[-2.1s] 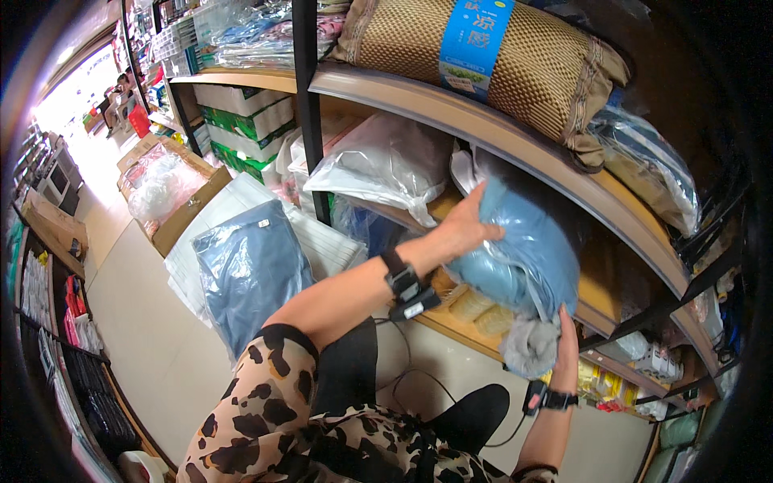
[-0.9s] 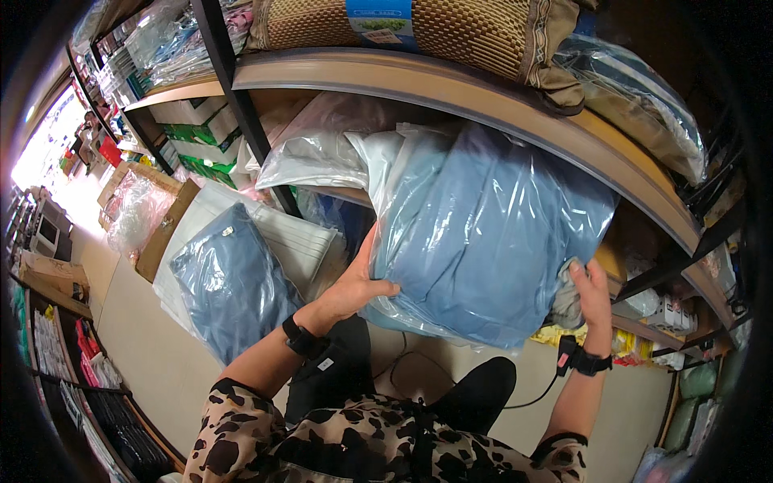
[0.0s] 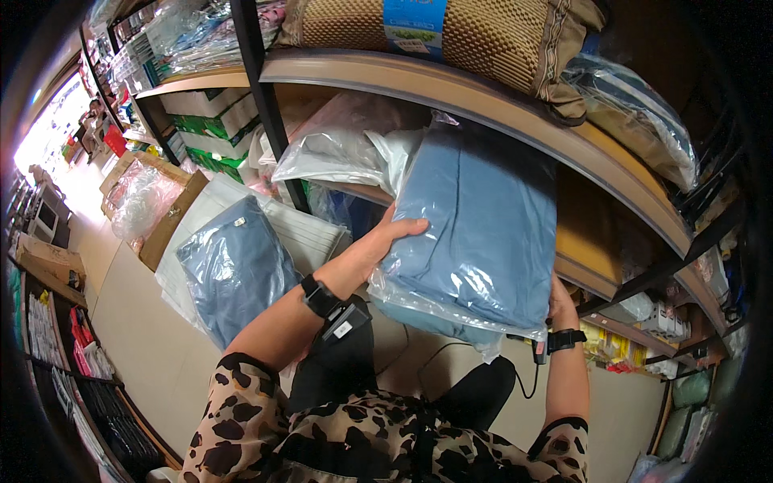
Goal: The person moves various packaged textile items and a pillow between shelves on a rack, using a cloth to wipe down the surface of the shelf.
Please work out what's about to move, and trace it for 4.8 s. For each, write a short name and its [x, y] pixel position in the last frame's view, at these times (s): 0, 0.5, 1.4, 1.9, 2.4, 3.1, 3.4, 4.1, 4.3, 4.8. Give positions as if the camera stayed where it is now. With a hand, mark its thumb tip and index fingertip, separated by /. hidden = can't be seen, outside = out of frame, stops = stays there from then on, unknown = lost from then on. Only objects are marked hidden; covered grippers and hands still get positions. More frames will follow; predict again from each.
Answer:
stack of blue textiles in clear bags: [473, 229] [467, 263] [222, 254] [224, 260] [224, 254] [224, 249] [217, 248] stops
light grey textile in a plastic bag: [338, 145] [338, 145] [338, 145] [338, 145] [338, 145] [338, 145] [338, 145] [388, 152] [386, 205] [395, 211]
grey cloth with blue stripes: hidden hidden [332, 254] [381, 278] [402, 280] [432, 285] [439, 283] [458, 301] [438, 301] [421, 307]
left hand: [427, 222]/[431, 209] [412, 270]/[415, 204] [197, 305]/[193, 291] [199, 299]/[197, 288] [198, 299]/[176, 288] [197, 292]/[181, 269] [258, 230]/[249, 189] [395, 190]/[403, 173] [395, 256]/[405, 243] [344, 211]/[325, 184]
right hand: [545, 257]/[522, 264] [573, 306]/[562, 283] [306, 247]/[310, 231] [375, 246]/[368, 234] [403, 248]/[395, 238] [442, 250]/[432, 240] [453, 251]/[446, 232] [493, 255]/[459, 260] [488, 240]/[438, 249] [445, 248]/[428, 250]

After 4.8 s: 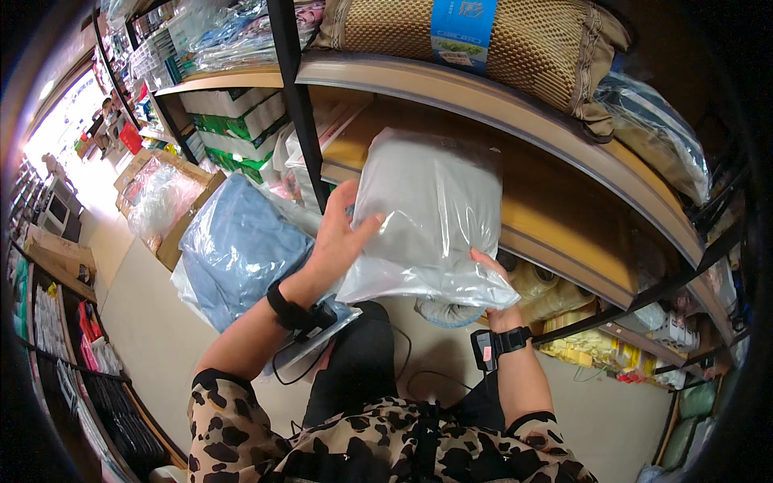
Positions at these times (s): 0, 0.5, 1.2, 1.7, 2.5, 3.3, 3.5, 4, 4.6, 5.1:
light grey textile in a plastic bag: [429, 217] [447, 251] [460, 297] [378, 259] [252, 247] [243, 247] [248, 251] [242, 230] stops
grey cloth with blue stripes: [449, 313] [482, 334] [515, 355] [554, 329] [532, 335] [531, 326] [518, 325] [472, 320] [485, 327] [528, 315]
left hand: [378, 216]/[357, 188] [411, 235]/[410, 218] [427, 301]/[428, 280] [267, 231]/[290, 219] [182, 243]/[189, 247] [196, 248]/[171, 237] [207, 241]/[185, 221] [456, 327]/[465, 305] [507, 305]/[512, 300] [526, 334]/[537, 298]
right hand: [474, 255]/[457, 256] [476, 305]/[474, 288] [543, 338]/[543, 328] [584, 316]/[585, 295] [559, 308]/[557, 294] [569, 314]/[563, 300] unknown

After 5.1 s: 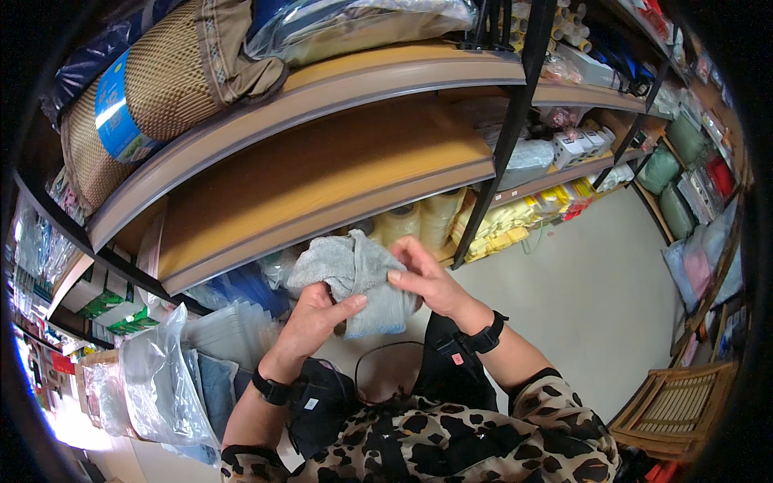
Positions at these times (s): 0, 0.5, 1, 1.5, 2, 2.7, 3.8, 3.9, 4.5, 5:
grey cloth with blue stripes: [360, 280] [480, 189] [470, 164] [355, 214] [445, 184] [400, 168] [409, 157] [411, 161] [340, 183] [332, 172]
left hand: [366, 300]/[359, 258] [301, 224]/[288, 198] [270, 221]/[258, 206] [268, 222]/[255, 210] [270, 223]/[258, 212] [265, 224]/[257, 210] [257, 230]/[250, 216] [258, 229]/[251, 214] [264, 229]/[255, 215] [278, 215]/[265, 201]
right hand: [386, 279]/[385, 255] [490, 127]/[492, 118] [463, 161]/[466, 150] [362, 165]/[356, 158] [454, 140]/[466, 127] [429, 89]/[428, 79] [439, 100]/[446, 95] [426, 107]/[434, 100] [340, 103]/[344, 99] [412, 159]/[416, 145]

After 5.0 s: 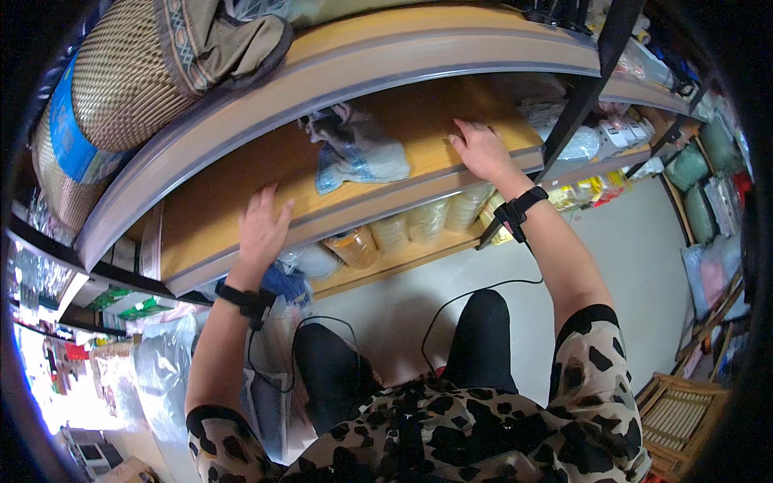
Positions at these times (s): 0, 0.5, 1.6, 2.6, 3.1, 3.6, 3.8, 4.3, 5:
grey cloth with blue stripes: [356, 151] [346, 132] [274, 167] [234, 204] [222, 219] [233, 201] [225, 206] [226, 203] [229, 199]
left hand: [291, 202]/[275, 185] [351, 164]/[357, 143] [253, 224]/[264, 207] [182, 252]/[189, 246] [199, 232]/[180, 251] [195, 211]/[193, 206] [190, 206]/[189, 201] [199, 194]/[197, 185] [223, 153]/[220, 141]
right hand: [450, 139]/[454, 122] [449, 143]/[451, 127] [457, 138]/[459, 120] [461, 138]/[461, 120] [467, 138]/[463, 121] [473, 138]/[475, 124] [469, 138]/[472, 124] [469, 147]/[472, 132] [460, 141]/[462, 125]

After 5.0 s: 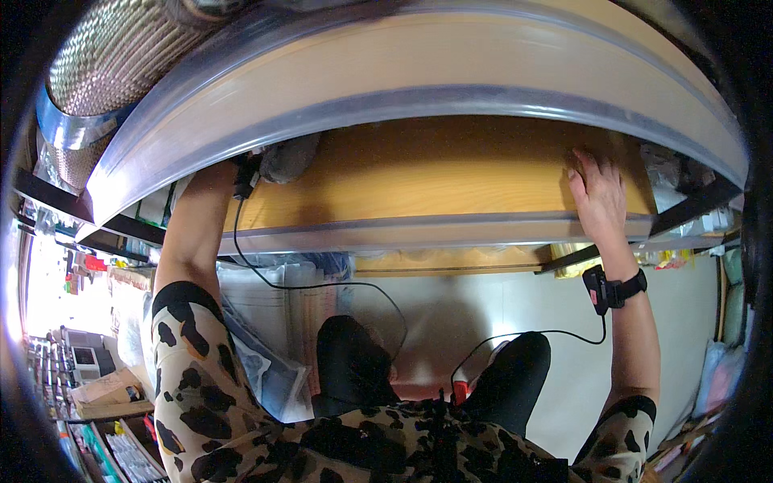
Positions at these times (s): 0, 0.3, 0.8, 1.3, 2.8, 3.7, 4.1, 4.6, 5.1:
grey cloth with blue stripes: [287, 158] [329, 154] [362, 143] [380, 136] [429, 137] [499, 131] [524, 106] [596, 114] [433, 84]
left hand: [289, 105]/[288, 90] [326, 96]/[326, 78] [382, 85]/[382, 64] [421, 81]/[419, 55] [377, 170]/[378, 158] [352, 166]/[341, 153] [339, 173]/[322, 160] [345, 179]/[334, 168] [350, 176]/[342, 167]
right hand: [574, 171]/[580, 151] [565, 173]/[572, 153] [562, 171]/[568, 153] [559, 172]/[566, 152] [483, 120]/[453, 89] [499, 94]/[507, 63] [537, 87]/[530, 67] [554, 60]/[547, 39] [428, 75]/[414, 51]

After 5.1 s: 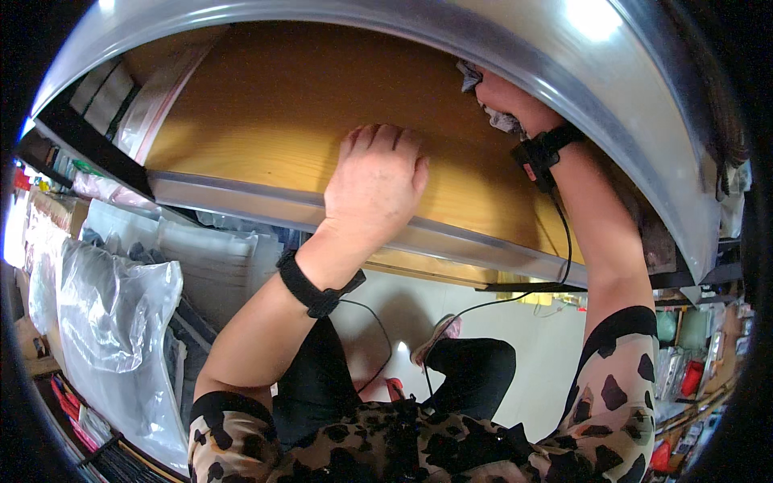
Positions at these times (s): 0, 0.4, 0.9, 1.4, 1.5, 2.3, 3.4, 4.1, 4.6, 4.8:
grey cloth with blue stripes: [489, 103] [509, 105] [449, 75] [285, 43] [272, 46] [383, 57] [597, 216] [610, 225] [588, 245] [594, 256]
left hand: [421, 162]/[411, 148] [378, 147]/[357, 139] [369, 141]/[348, 133] [379, 146]/[360, 136] [381, 146]/[364, 136] [365, 138]/[348, 136] [326, 133]/[316, 119] [327, 135]/[316, 122] [327, 133]/[316, 122] [333, 131]/[312, 120]
right hand: [491, 93]/[488, 64] [502, 96]/[497, 73] [444, 61]/[435, 45] [277, 27]/[254, 24] [265, 32]/[239, 28] [375, 36]/[372, 31] [599, 162]/[599, 162] [611, 196]/[612, 194] [598, 232]/[599, 230] [589, 234]/[587, 232]

